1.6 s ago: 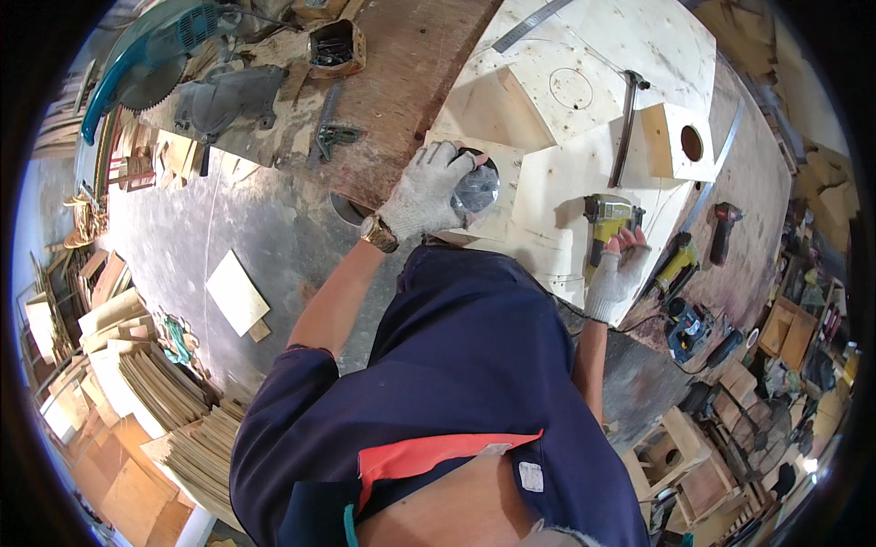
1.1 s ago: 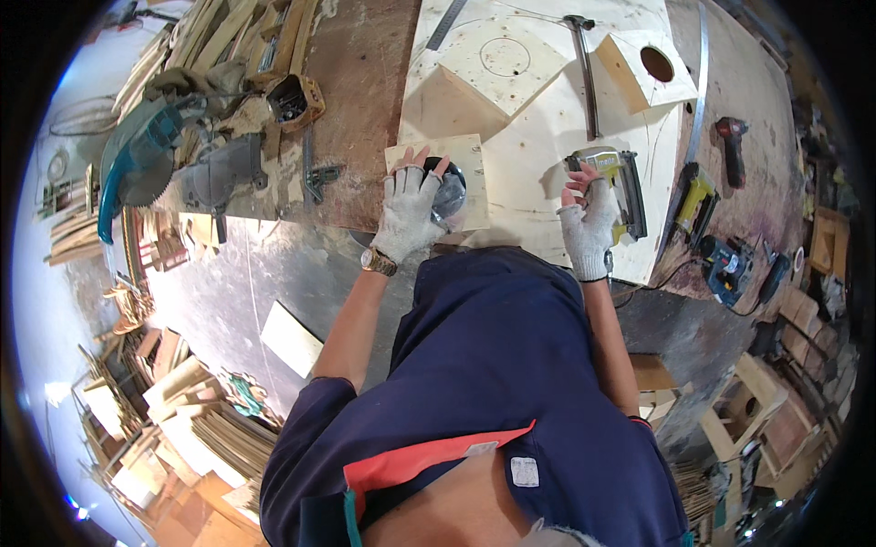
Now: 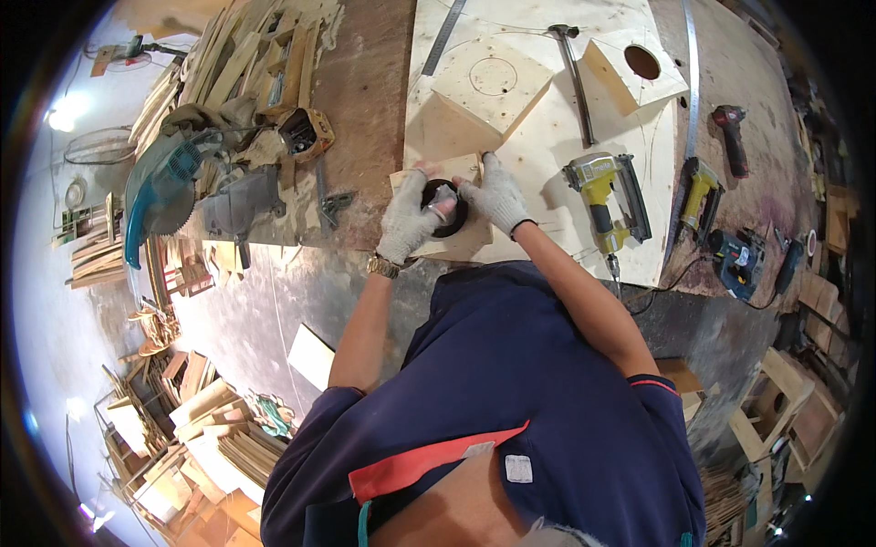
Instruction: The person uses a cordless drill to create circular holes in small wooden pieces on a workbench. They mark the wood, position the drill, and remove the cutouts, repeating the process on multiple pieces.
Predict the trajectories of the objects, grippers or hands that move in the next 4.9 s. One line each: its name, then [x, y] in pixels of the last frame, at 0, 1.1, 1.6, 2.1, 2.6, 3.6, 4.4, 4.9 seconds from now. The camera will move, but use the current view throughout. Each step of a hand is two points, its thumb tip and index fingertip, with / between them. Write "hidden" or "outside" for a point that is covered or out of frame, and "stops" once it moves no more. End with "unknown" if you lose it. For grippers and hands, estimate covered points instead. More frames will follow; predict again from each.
plywood box with round hole: [442, 208] [446, 210] [453, 210] [450, 209] [442, 211] [487, 207] [498, 210] [508, 211]
black plastic tube with clear wrap: [443, 206] [454, 213] [459, 216] [454, 215] [443, 211] [487, 206] [489, 209] [495, 199]
left hand: [447, 203]/[428, 168] [434, 178]/[406, 152] [436, 170]/[422, 148] [429, 163]/[419, 145] [419, 210]/[396, 198] [456, 208]/[451, 198] [478, 224]/[451, 200] [483, 221]/[450, 185]
right hand: [459, 182]/[483, 163] [465, 196]/[490, 181] [462, 194]/[490, 172] [469, 195]/[491, 172] [497, 183]/[492, 206] [501, 208]/[498, 215] [490, 180]/[495, 190] [498, 183]/[501, 201]

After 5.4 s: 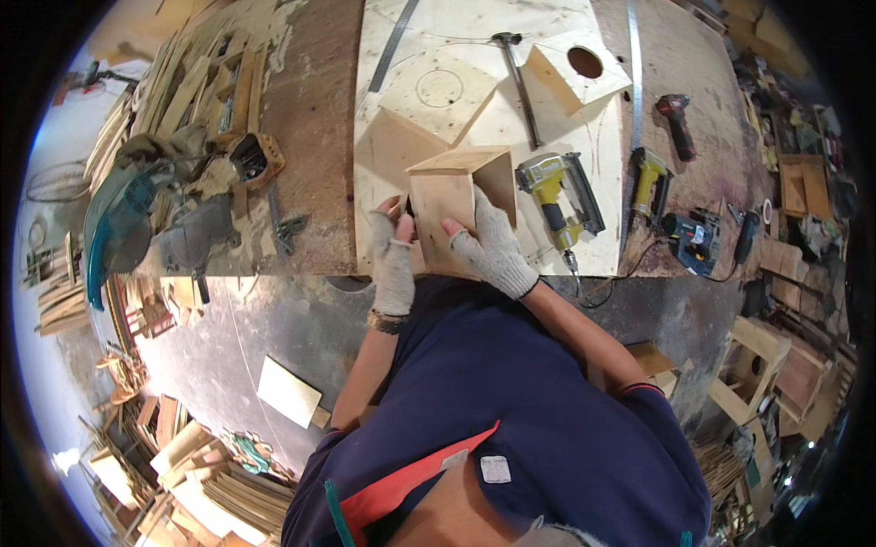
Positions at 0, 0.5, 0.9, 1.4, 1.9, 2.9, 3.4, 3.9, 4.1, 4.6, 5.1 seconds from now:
plywood box with round hole: [463, 209] [525, 196] [617, 59] [604, 55] stops
plywood box with marked circle: [435, 97] [435, 97] [435, 97] [439, 99] [438, 172] [432, 180] [432, 180] [431, 178] [442, 193] [453, 224] [454, 223]
black plastic tube with clear wrap: [408, 219] [358, 211] [386, 201] [357, 249] [337, 156] [428, 93] stops
round wooden cutout disc: hidden [438, 220] [438, 220] [438, 220] [438, 220] [407, 245] [354, 291] hidden hidden hidden hidden
blue and black jigsaw: [694, 241] [694, 241] [694, 241] [694, 241] [694, 241] [685, 240] [691, 230] [692, 240] [652, 242] [529, 252] [514, 251]
left hand: [417, 221]/[398, 198] [350, 207]/[354, 211] [398, 213]/[381, 212] [365, 255]/[351, 260] [349, 159]/[334, 160] [448, 264]/[414, 246] [376, 285]/[340, 291] [412, 126]/[390, 111] [434, 150]/[414, 157] [441, 183]/[418, 195] [448, 184]/[420, 192]
right hand: [441, 225]/[450, 195] [527, 183]/[527, 164] [593, 63]/[599, 44] [464, 101]/[490, 73] [470, 217]/[498, 185] [713, 256]/[699, 260] [718, 238]/[708, 244] [710, 243]/[711, 237] [657, 262]/[670, 238] [559, 301]/[557, 264] [544, 285]/[531, 251]

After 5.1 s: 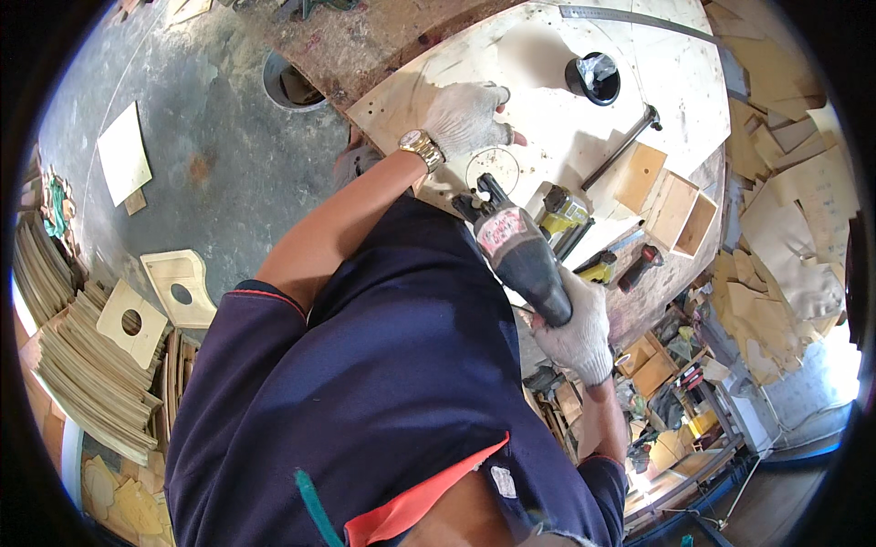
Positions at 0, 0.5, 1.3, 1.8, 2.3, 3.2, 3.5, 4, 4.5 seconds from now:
blue and black jigsaw: [517, 252] [504, 239] [498, 238] [499, 235] [496, 231] [495, 224] [497, 223] [496, 218] [498, 213]
left hand: [523, 144]/[489, 114] [526, 143]/[488, 112] [527, 141]/[491, 111] [528, 144]/[490, 112] [528, 144]/[490, 114] [524, 147]/[487, 116] [521, 141]/[487, 119] [513, 123]/[497, 113] [499, 113]/[484, 115]
right hand: [536, 314]/[545, 278] [539, 293]/[538, 263] [529, 295]/[529, 262] [521, 296]/[521, 262] [515, 297]/[517, 266] [499, 300]/[507, 274] [489, 301]/[500, 270] [480, 294]/[489, 271] [475, 298]/[489, 269]

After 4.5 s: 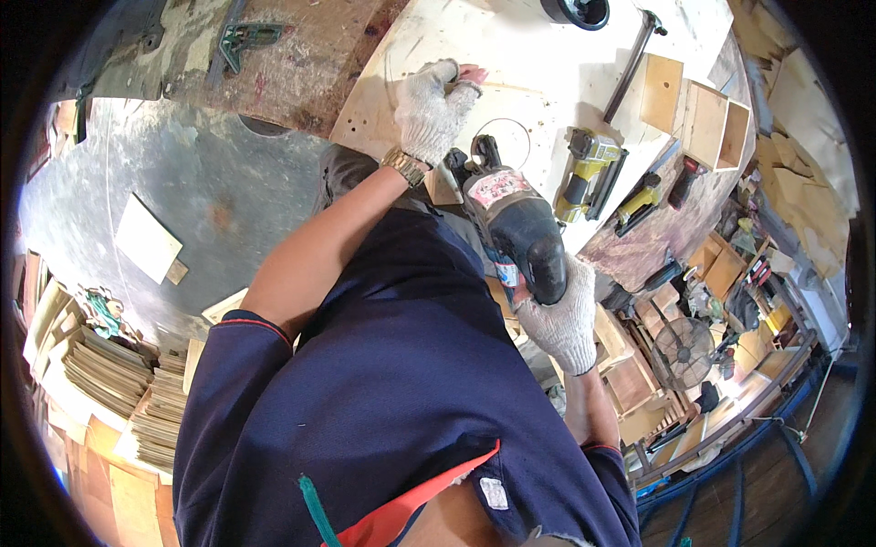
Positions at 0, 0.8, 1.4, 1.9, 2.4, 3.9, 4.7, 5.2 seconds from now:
plywood box with marked circle: [500, 144] [498, 146] [497, 144] [492, 135] [472, 123] [496, 143] stops
blue and black jigsaw: [513, 220] [507, 226] [504, 219] [492, 213] [473, 209] [537, 219] stops
left hand: [483, 76]/[469, 82] [482, 82]/[456, 98] [481, 77]/[458, 81] [450, 75]/[431, 90] [427, 73]/[424, 46] [507, 101]/[475, 77] stops
right hand: [521, 287]/[527, 250] [508, 301]/[523, 256] [501, 293]/[516, 255] [489, 289]/[504, 244] [489, 284]/[501, 225] [569, 273]/[570, 235] [576, 277]/[571, 243] [566, 284]/[568, 237]

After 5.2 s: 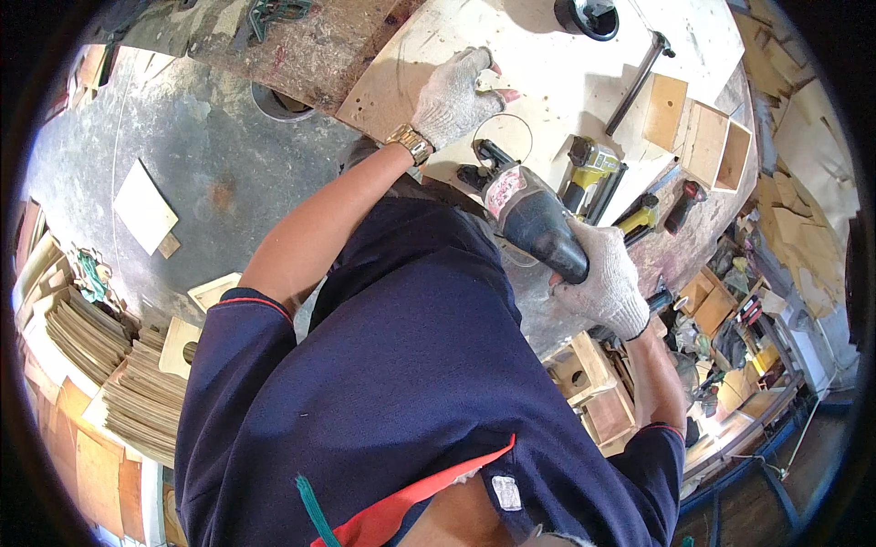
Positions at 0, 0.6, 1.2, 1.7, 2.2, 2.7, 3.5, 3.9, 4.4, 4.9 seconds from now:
blue and black jigsaw: [527, 212] [525, 212] [520, 212] [517, 211] [514, 212] [511, 211] [508, 209] [498, 215] stops
left hand: [517, 98]/[488, 73] [517, 98]/[490, 74] [515, 98]/[489, 75] [514, 99]/[488, 75] [513, 100]/[489, 76] [502, 80]/[485, 77] [488, 71]/[473, 77] [466, 76]/[460, 83] stops
right hand: [555, 282]/[561, 236] [550, 277]/[555, 247] [542, 278]/[548, 246] [540, 276]/[540, 241] [531, 276]/[535, 243] [528, 280]/[532, 238] [521, 282]/[529, 242] [514, 279]/[520, 242] [508, 287]/[520, 237] [506, 282]/[518, 238]

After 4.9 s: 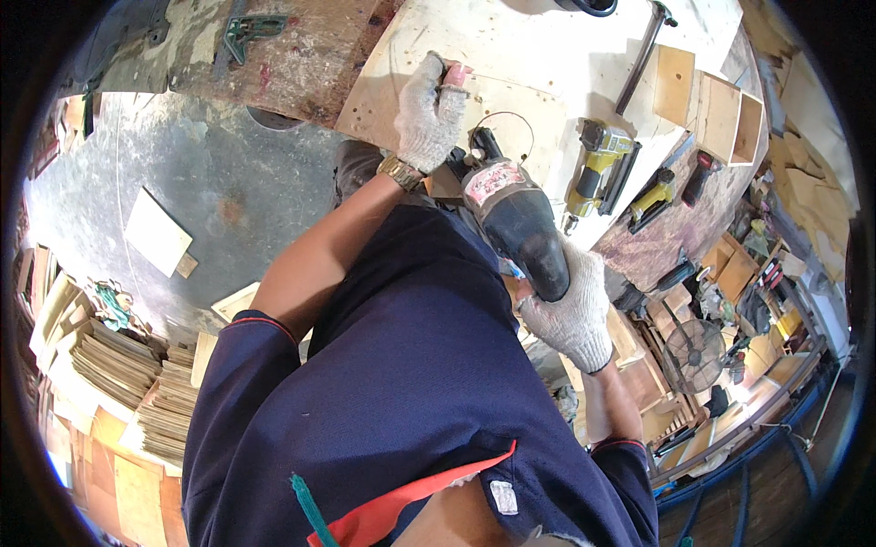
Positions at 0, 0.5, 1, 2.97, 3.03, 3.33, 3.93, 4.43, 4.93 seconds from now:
plywood box with marked circle: [501, 138] [497, 135] [497, 134] [486, 137] [486, 136] [487, 131] [477, 131] [478, 126] [497, 135]
blue and black jigsaw: [512, 215] [513, 214] [512, 214] [489, 219] [489, 218] [487, 211] [474, 212] [467, 208] [506, 221]
left hand: [461, 70]/[455, 78] [435, 76]/[444, 81] [428, 78]/[443, 80] [417, 102]/[420, 92] [416, 102]/[420, 91] [415, 98]/[419, 89] [395, 113]/[398, 113] [408, 97]/[416, 72] [422, 136]/[422, 117]
right hand: [527, 285]/[536, 238] [532, 283]/[534, 243] [525, 289]/[536, 235] [492, 298]/[513, 238] [491, 298]/[512, 238] [488, 293]/[509, 236] [478, 292]/[499, 235] [462, 286]/[479, 244] [515, 292]/[531, 247]

